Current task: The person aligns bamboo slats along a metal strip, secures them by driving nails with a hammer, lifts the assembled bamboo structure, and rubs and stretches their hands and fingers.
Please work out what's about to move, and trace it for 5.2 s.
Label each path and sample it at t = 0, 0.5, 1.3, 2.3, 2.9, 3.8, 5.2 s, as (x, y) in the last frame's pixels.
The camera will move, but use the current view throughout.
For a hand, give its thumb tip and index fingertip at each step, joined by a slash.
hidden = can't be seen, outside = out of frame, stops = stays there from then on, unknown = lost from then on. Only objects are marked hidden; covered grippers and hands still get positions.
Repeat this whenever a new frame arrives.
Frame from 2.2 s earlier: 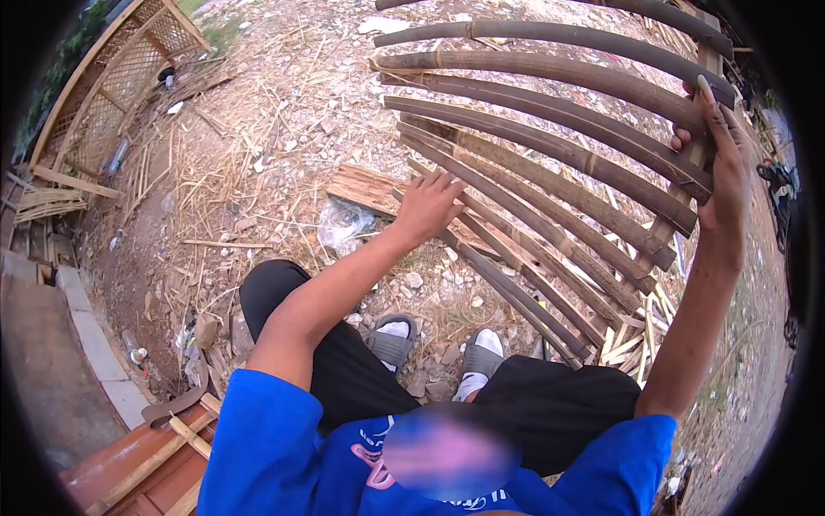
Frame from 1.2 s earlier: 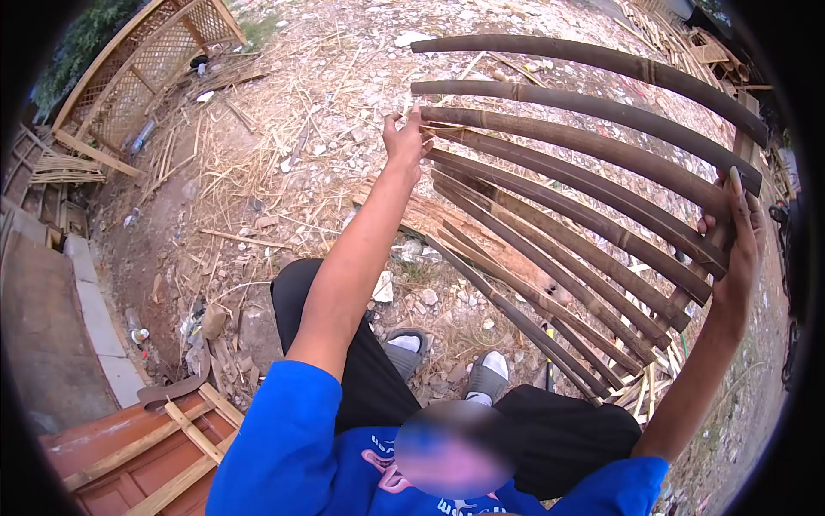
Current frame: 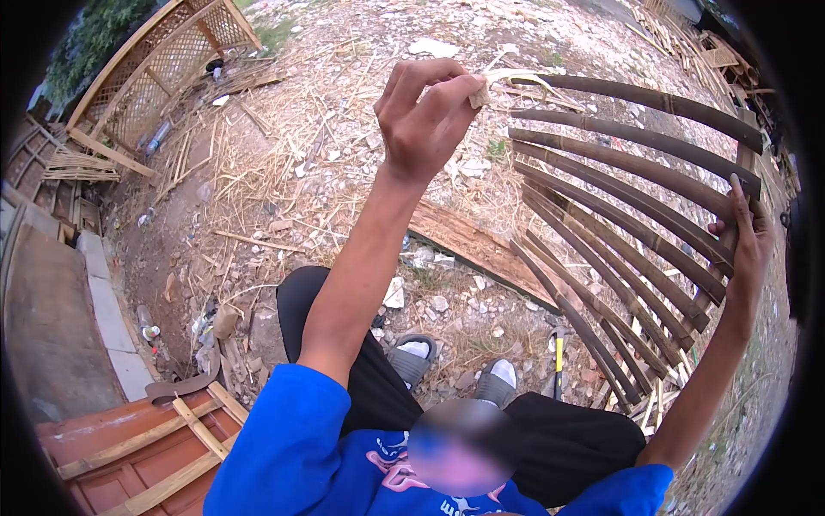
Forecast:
bamboo slat panel: (632, 226) (636, 233) (584, 200) (592, 204) (586, 205) (526, 221) (483, 267)
left hand: (481, 92)/(480, 84) (425, 118)/(405, 78) (420, 168)/(409, 164) (395, 185)/(405, 181) (424, 194)/(434, 195) (390, 202)/(397, 205) (418, 214)/(408, 213)
right hand: (736, 189)/(730, 177) (746, 189)/(739, 175) (738, 193)/(728, 176) (761, 175)/(744, 164) (753, 172)/(739, 152) (660, 197)/(651, 193) (517, 281)/(520, 274)

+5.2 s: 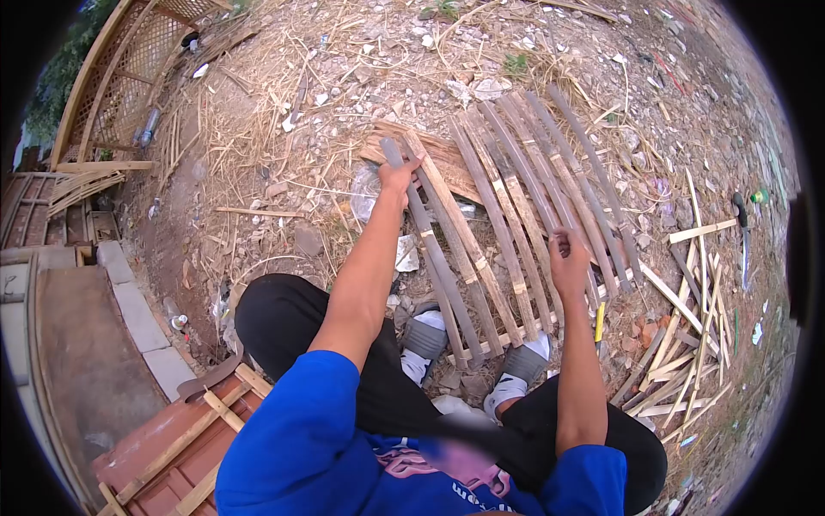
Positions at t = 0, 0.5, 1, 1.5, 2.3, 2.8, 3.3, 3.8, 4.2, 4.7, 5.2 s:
bamboo slat panel: (509, 222) (512, 219) (509, 222) (507, 226) (522, 224) (520, 226) (518, 243) (525, 259) (533, 256) (568, 263) (582, 174)
left hand: (422, 157)/(411, 157) (419, 154)/(410, 156) (411, 154)/(404, 157) (388, 157)/(396, 158) (389, 163)/(372, 165) (408, 174)/(379, 175) (451, 279)/(427, 276) (462, 318)/(450, 315) (449, 316)/(453, 325) (449, 311)/(468, 330) (414, 161)/(392, 150)
right hand: (553, 242)/(555, 233) (481, 276)/(488, 247) (490, 276)/(490, 261) (469, 285)/(472, 261) (480, 274)/(484, 254) (538, 242)/(545, 231) (642, 283)/(640, 305) (619, 270)/(612, 272) (633, 278)/(621, 270) (669, 272)/(655, 262) (626, 264)/(611, 245)

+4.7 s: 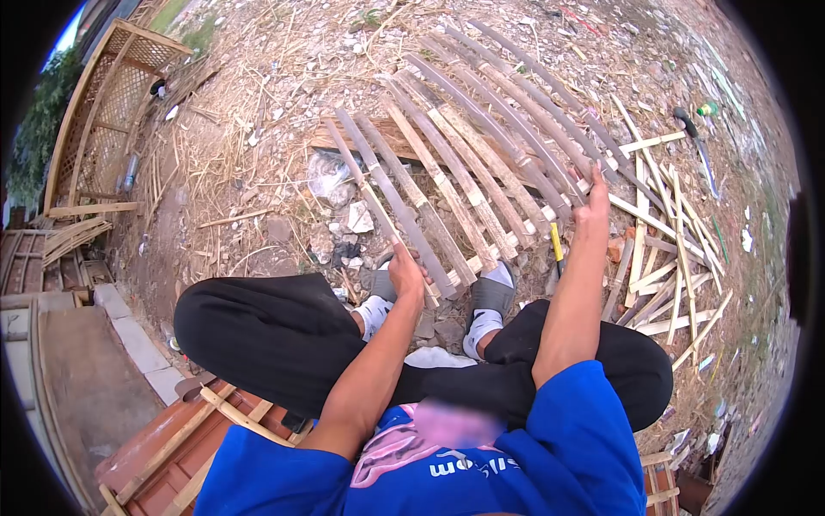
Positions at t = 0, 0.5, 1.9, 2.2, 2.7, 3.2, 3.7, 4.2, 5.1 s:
bamboo slat panel: (470, 157) (462, 90) (448, 84) stops
left hand: (392, 238)/(418, 259) (340, 123)/(326, 122) (443, 117)/(482, 125) (410, 108)/(497, 110) (503, 150)/(526, 124) (528, 159)/(545, 128) (525, 162)/(540, 123) (520, 159)/(542, 123) (530, 164)/(547, 126)
right hand: (597, 163)/(583, 162) (550, 166)/(533, 157) (598, 90)/(507, 96) (607, 87)/(513, 89) (607, 86)/(511, 95) (568, 142)/(522, 115) (523, 156)/(517, 115) (524, 159)/(521, 114) (529, 163)/(527, 119)

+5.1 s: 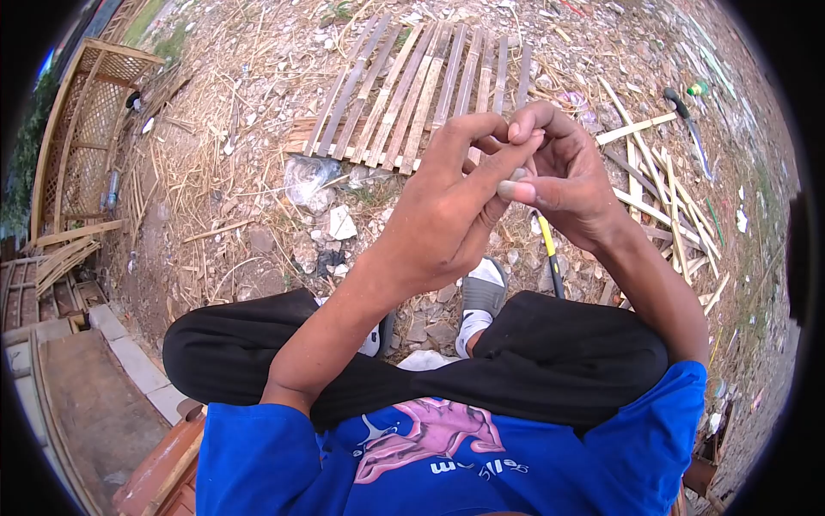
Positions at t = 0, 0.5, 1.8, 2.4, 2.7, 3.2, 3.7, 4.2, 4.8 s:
left hand: (515, 188)/(537, 140) (505, 185)/(522, 137) (502, 228)/(531, 116) (505, 230)/(533, 118) (505, 230)/(539, 122) (507, 233)/(544, 126) (506, 228)/(534, 123) stops
right hand: (514, 191)/(512, 134) (539, 139)/(496, 107) (506, 170)/(486, 118) (502, 173)/(489, 115) (498, 174)/(491, 115) (499, 177)/(494, 115) (504, 177)/(491, 118) (505, 178)/(489, 117) (500, 178)/(496, 121)

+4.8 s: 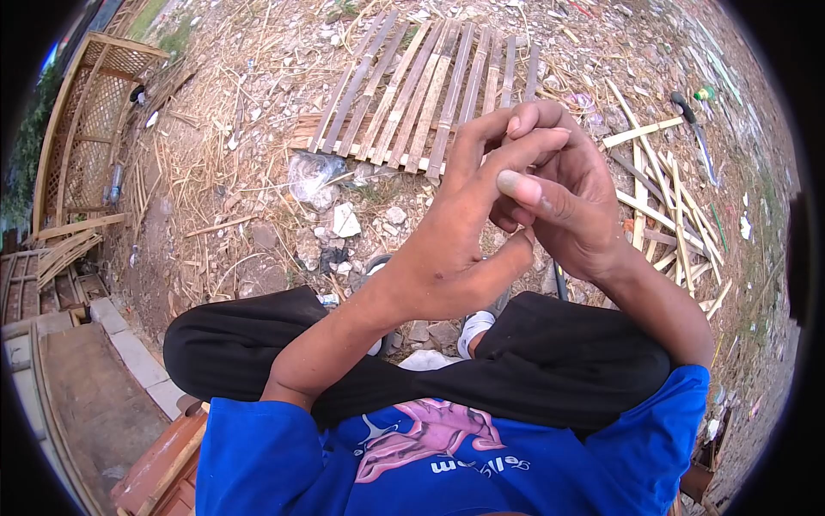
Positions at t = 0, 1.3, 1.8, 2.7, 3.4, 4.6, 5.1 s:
left hand: (514, 232)/(551, 131) (521, 239)/(556, 142) (521, 236)/(556, 146) (338, 116)/(418, 65) (378, 114)/(433, 81) (542, 233)/(560, 171) (519, 237)/(537, 129)
right hand: (513, 183)/(509, 123) (529, 178)/(513, 128) (579, 110)/(505, 116) (584, 96)/(507, 92) (627, 88)/(492, 67) (623, 93)/(495, 74) (512, 189)/(486, 104)

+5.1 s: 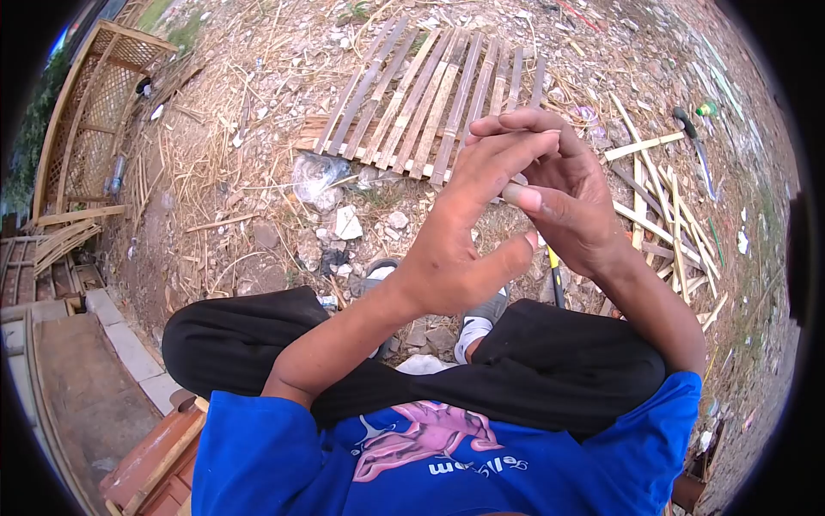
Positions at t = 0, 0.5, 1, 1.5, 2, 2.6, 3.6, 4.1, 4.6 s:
left hand: (526, 243)/(548, 141) (522, 247)/(559, 161) (523, 239)/(562, 173) (532, 238)/(559, 170) (528, 247)/(546, 163) (526, 248)/(528, 167) (449, 282)/(457, 103) (468, 373)/(529, 197) (486, 361)/(515, 178)
right hand: (523, 197)/(500, 115) (522, 199)/(502, 117) (525, 203)/(502, 121) (508, 166)/(502, 129) (523, 150)/(496, 135) (495, 174)/(487, 170) (487, 103)/(466, 136) (434, 191)/(436, 190) (513, 172)/(467, 221)

